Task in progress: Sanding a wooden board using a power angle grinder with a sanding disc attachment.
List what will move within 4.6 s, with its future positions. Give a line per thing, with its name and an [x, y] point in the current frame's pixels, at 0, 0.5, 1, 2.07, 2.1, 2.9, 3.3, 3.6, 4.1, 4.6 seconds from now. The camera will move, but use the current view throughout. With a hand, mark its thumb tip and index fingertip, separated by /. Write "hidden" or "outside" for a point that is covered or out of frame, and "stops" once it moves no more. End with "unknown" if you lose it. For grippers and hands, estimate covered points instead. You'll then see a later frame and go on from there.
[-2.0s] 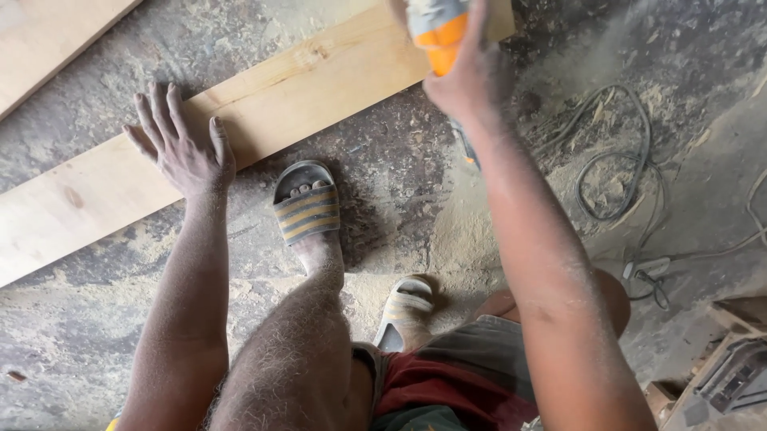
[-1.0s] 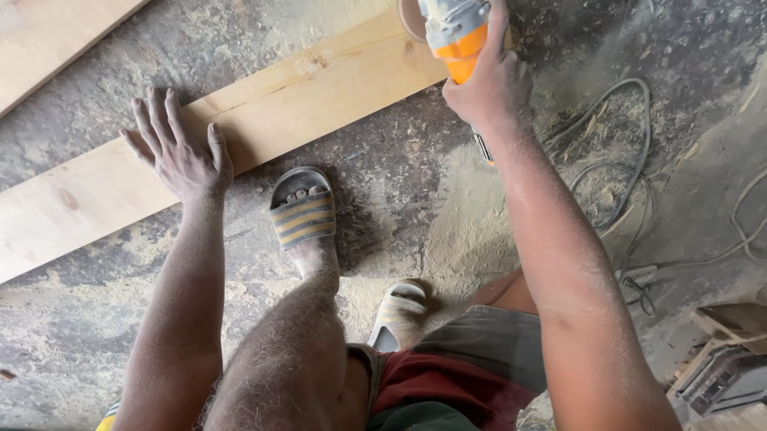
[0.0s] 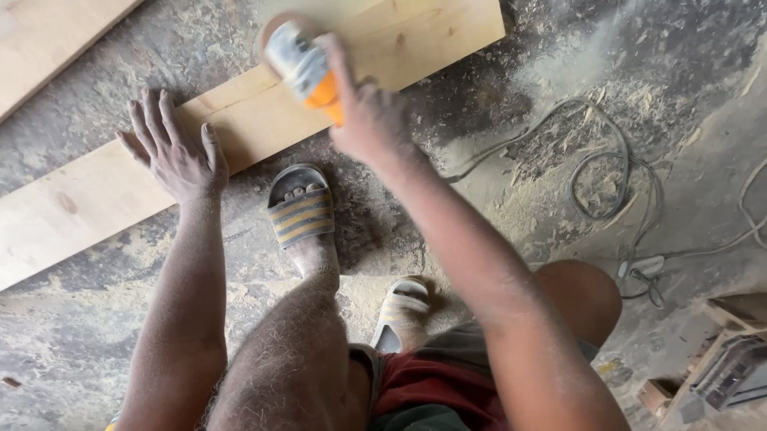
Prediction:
orange and grey angle grinder: [326, 96] [502, 29] [511, 31] [527, 32] [527, 31] [511, 97] [518, 64] [494, 34] [429, 46] [494, 42]
right hand: [344, 110]/[325, 37] [494, 57]/[534, 4] [506, 66]/outside [510, 54]/[554, 16] [511, 56]/[560, 12] [500, 118]/[547, 49] [511, 88]/[566, 21] [488, 48]/[511, 19] [437, 74]/outside [489, 73]/[533, 4]

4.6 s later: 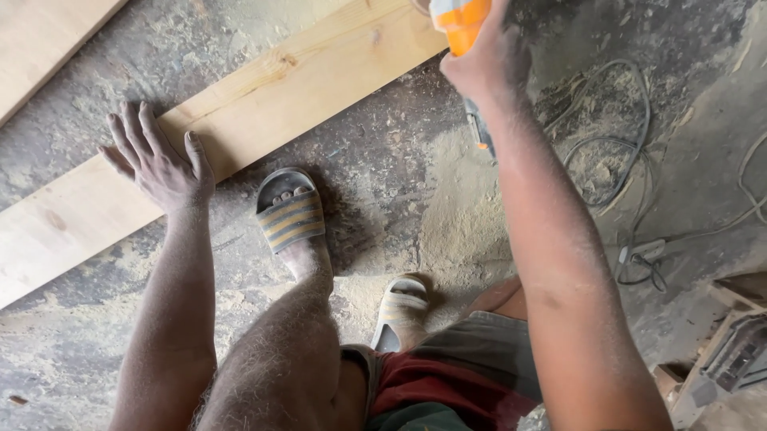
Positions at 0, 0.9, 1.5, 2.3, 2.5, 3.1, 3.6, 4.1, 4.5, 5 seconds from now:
orange and grey angle grinder: [464, 29] [420, 72] [430, 97] [487, 72] [475, 67] [305, 144] [400, 123] [302, 107] [348, 80] [343, 105]
right hand: [461, 61]/outside [427, 87]/[435, 12] [431, 117]/[448, 41] [463, 108]/[485, 37] [436, 117]/[449, 46] [347, 156]/[335, 92] [398, 138]/[419, 74] [323, 123]/[309, 52] [356, 106]/[358, 26] [351, 121]/[353, 46]

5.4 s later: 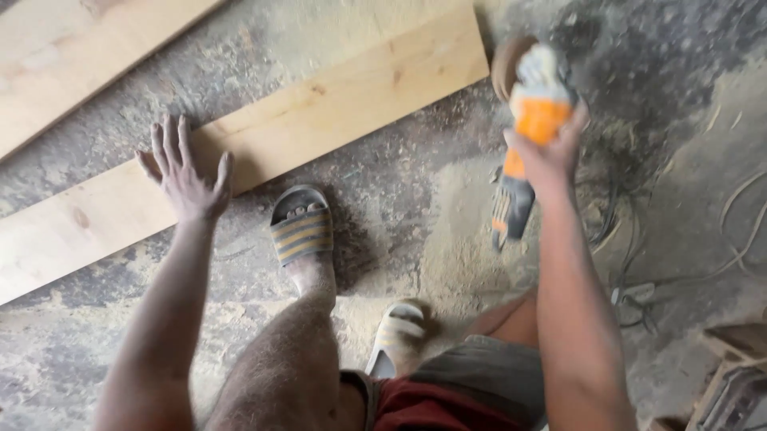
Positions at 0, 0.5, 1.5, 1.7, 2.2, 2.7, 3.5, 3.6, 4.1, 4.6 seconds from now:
orange and grey angle grinder: [536, 134] [579, 208] [605, 200] [598, 204] [461, 196] [402, 181] [417, 172] [392, 188] [423, 187] [534, 127]
long narrow wooden board: [240, 148] [208, 163] [451, 36] [458, 42] [492, 33] [513, 35] [518, 36] [523, 36] [531, 33] [491, 63]
left hand: [227, 155]/[180, 119] [175, 228]/[98, 165] [302, 115]/[301, 111] [216, 158]/[210, 144] [329, 147]/[320, 126] [340, 143]/[342, 123] [340, 145]/[343, 125] stops
right hand: [518, 139]/[564, 99] [572, 215]/[584, 181] [602, 203]/[593, 177] [589, 206]/[596, 169] [436, 203]/[487, 151] [387, 195]/[405, 132] [401, 183]/[419, 124] [383, 194]/[392, 138] [419, 193]/[428, 137] [506, 133]/[560, 78]

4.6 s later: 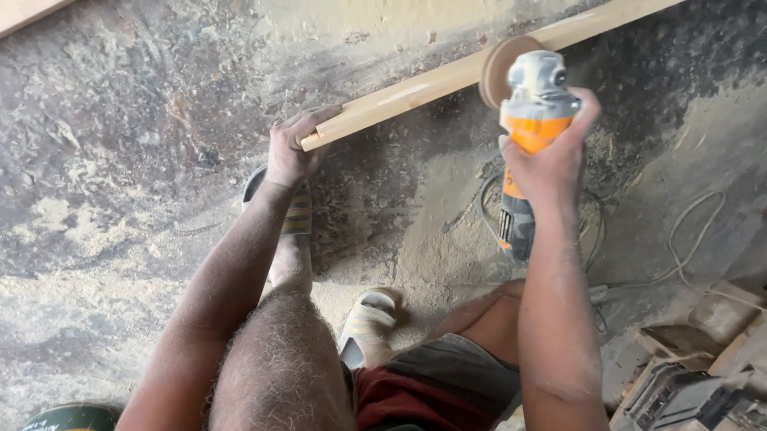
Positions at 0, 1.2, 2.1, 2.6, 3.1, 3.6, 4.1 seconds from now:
orange and grey angle grinder: [535, 138] [593, 118] [570, 125] [400, 179] [508, 154] [406, 179] [317, 176]
long narrow wooden board: [485, 66] [447, 79] [449, 80] [507, 53] [459, 77] [410, 77] [400, 77]
left hand: [333, 131]/[339, 115] [333, 130]/[338, 108] [338, 129]/[339, 112] [328, 135]/[330, 125] [297, 149]/[294, 131] [126, 167]/[115, 151] [182, 142]/[162, 144]
right hand: [506, 140]/[566, 93] [571, 130]/[630, 67] [551, 141]/[602, 76] [402, 187]/[416, 128] [477, 162]/[530, 112] [384, 181]/[418, 122] [322, 181]/[305, 131]

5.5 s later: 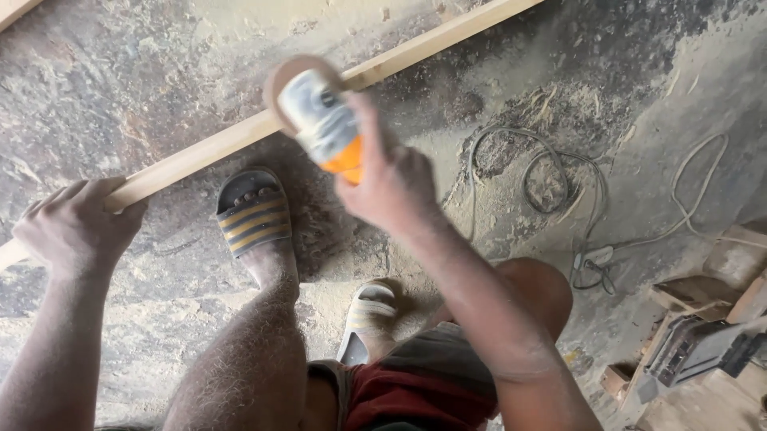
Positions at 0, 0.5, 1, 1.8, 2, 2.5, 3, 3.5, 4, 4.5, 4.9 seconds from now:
orange and grey angle grinder: [344, 156] [589, 75] [344, 171] [456, 119] [507, 98] [311, 152] [573, 85] [583, 63] [611, 58] [551, 52] [315, 156]
long narrow wooden board: [258, 127] [287, 122] [251, 120] [272, 110] [272, 111] [231, 124] [286, 110] [296, 104] [303, 105] [272, 118] [228, 129]
left hand: [130, 171]/[114, 175] [123, 204]/[109, 196] [146, 175]/[128, 156] [183, 135]/[165, 153] [182, 136]/[167, 153] [180, 134]/[161, 142] [200, 134]/[177, 150] [191, 134]/[178, 155] [190, 142]/[177, 156] [193, 138]/[186, 159] [181, 145]/[166, 149]
right hand: [353, 161]/[356, 96] [569, 79]/[634, 16] [331, 170]/[354, 111] [443, 136]/[477, 63] [487, 114]/[536, 45] [325, 155]/[328, 88] [556, 97]/[611, 30] [557, 82]/[626, 7] [590, 79]/[652, 11] [538, 77]/[583, 3] [331, 160]/[327, 91]

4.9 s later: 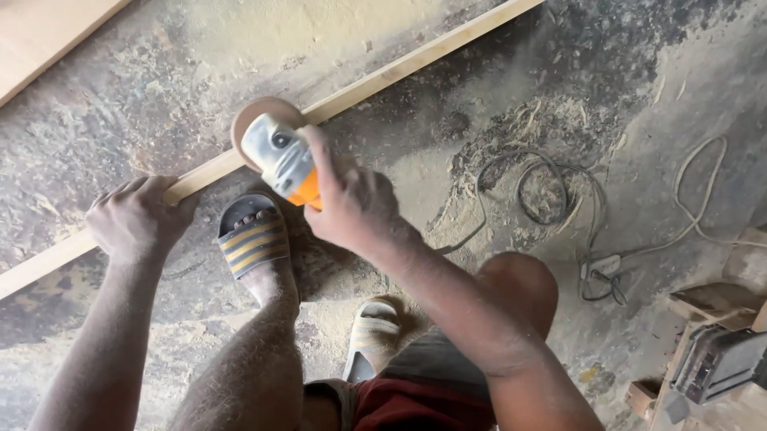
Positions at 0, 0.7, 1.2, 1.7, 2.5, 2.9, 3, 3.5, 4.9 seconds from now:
orange and grey angle grinder: [304, 187] [553, 166] [536, 202] [540, 201] [536, 215] [415, 227] [392, 228] [346, 241] [327, 238]
long narrow wooden board: [228, 162] [262, 141] [363, 107] [429, 64] [451, 108] [493, 94] [485, 92] [490, 95] [501, 93]
left hand: [183, 178]/[169, 183] [103, 239]/[101, 218] [238, 178]/[243, 167] [212, 200]/[151, 119] [248, 199]/[235, 181] [321, 173]/[313, 155] [319, 172]/[312, 155] [314, 171]/[310, 162] [313, 174]/[302, 173]
right hand: [322, 189]/[313, 127] [544, 164]/[592, 134] [529, 199]/[567, 166] [546, 201]/[533, 161] [549, 214]/[526, 173] [381, 237]/[435, 170] [367, 242]/[410, 174] [337, 250]/[355, 190] [321, 248]/[336, 185]

